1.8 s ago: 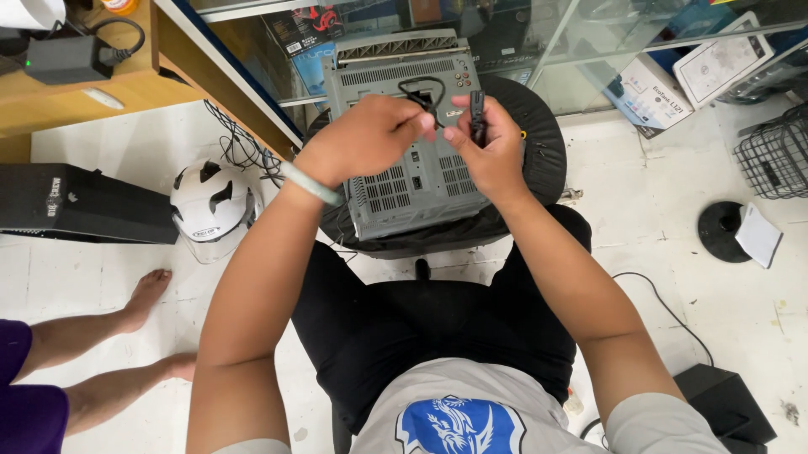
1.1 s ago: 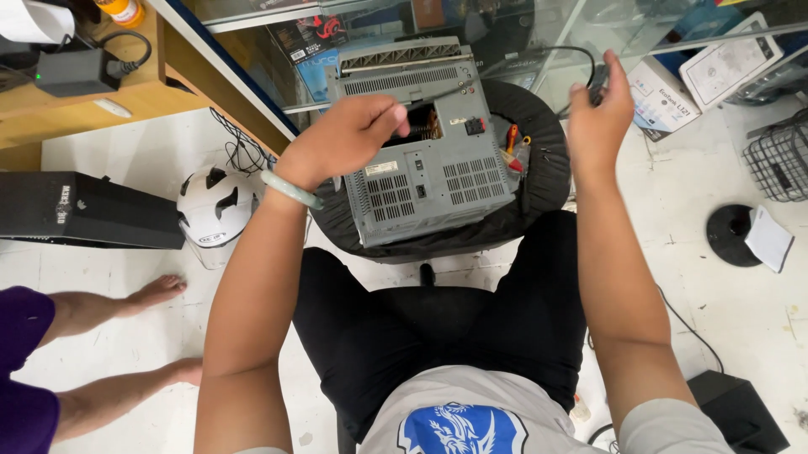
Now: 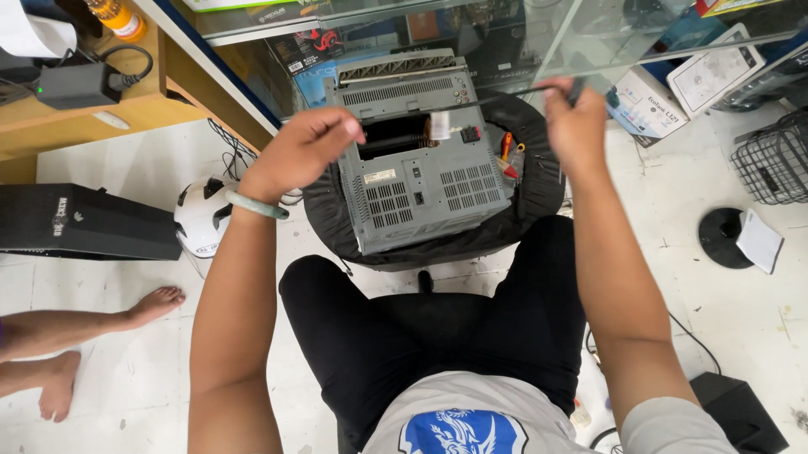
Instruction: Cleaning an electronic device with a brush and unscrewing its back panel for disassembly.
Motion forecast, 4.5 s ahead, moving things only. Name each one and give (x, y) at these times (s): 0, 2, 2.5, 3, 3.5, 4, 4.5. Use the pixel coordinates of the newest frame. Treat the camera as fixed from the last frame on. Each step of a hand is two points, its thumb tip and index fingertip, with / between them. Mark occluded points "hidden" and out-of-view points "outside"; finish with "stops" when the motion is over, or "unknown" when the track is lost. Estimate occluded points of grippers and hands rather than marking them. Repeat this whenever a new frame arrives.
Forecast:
black power cord: (473, 101) (428, 144) (419, 107) (297, 18) (378, 114) (389, 115) (405, 115)
left hand: (356, 123)/(364, 145) (286, 147)/(283, 181) (435, 148)/(438, 110) (240, 48)/(273, 89) (249, 89)/(244, 132) unknown
right hand: (551, 92)/(536, 85) (568, 29)/(560, 24) unknown

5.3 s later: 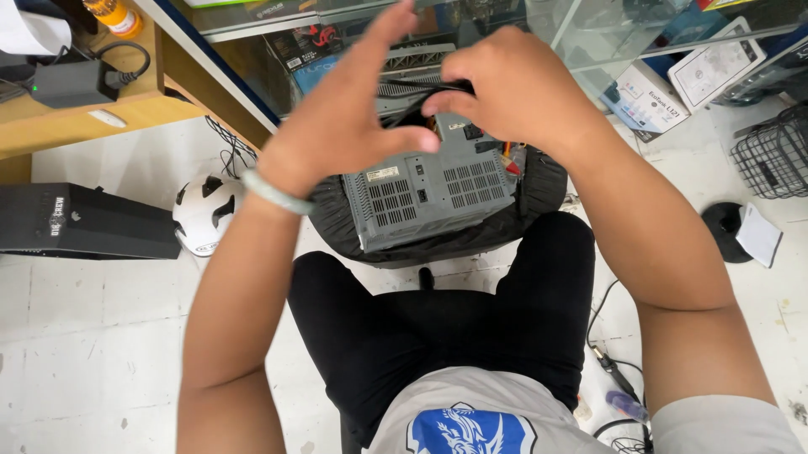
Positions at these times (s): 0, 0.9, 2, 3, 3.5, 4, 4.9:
black power cord: (436, 95) (454, 94) (517, 118) (579, 103) (530, 131) (525, 141) (525, 141)
grey portable stereo unit: (419, 156) (419, 156) (419, 156) (419, 156) (419, 156) (418, 141) (394, 158)
left hand: (441, 149)/(408, 6) (458, 115)/(461, 103) (473, 134)/(466, 165) (376, 206)/(384, 173) (372, 215)/(354, 183) (404, 230)/(343, 181) (347, 158)/(319, 136)
right hand: (427, 105)/(465, 104) (468, 19)/(440, 40) (500, 111)/(458, 74) (555, 130)/(568, 118) (517, 148)/(540, 143) (529, 160)/(545, 148) (469, 129)/(462, 103)

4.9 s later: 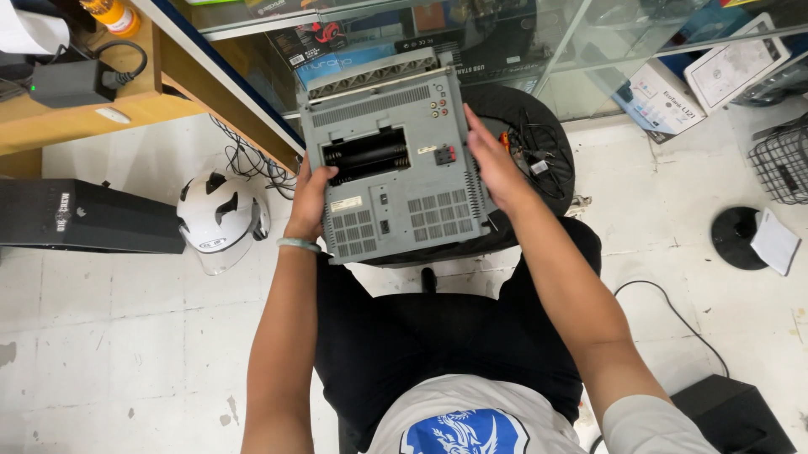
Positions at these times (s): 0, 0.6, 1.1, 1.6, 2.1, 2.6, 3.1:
grey portable stereo unit: (394, 161) (366, 173) (378, 174) (398, 172) stops
left hand: (345, 162)/(318, 138) (307, 180)/(305, 152) (305, 176)/(303, 161) (313, 164)/(317, 149) stops
right hand: (472, 134)/(466, 107) (431, 164)/(437, 127) (429, 172)/(459, 134) (468, 162)/(478, 131) (467, 158)/(476, 127) (462, 179)/(460, 160) (505, 169)/(505, 169)

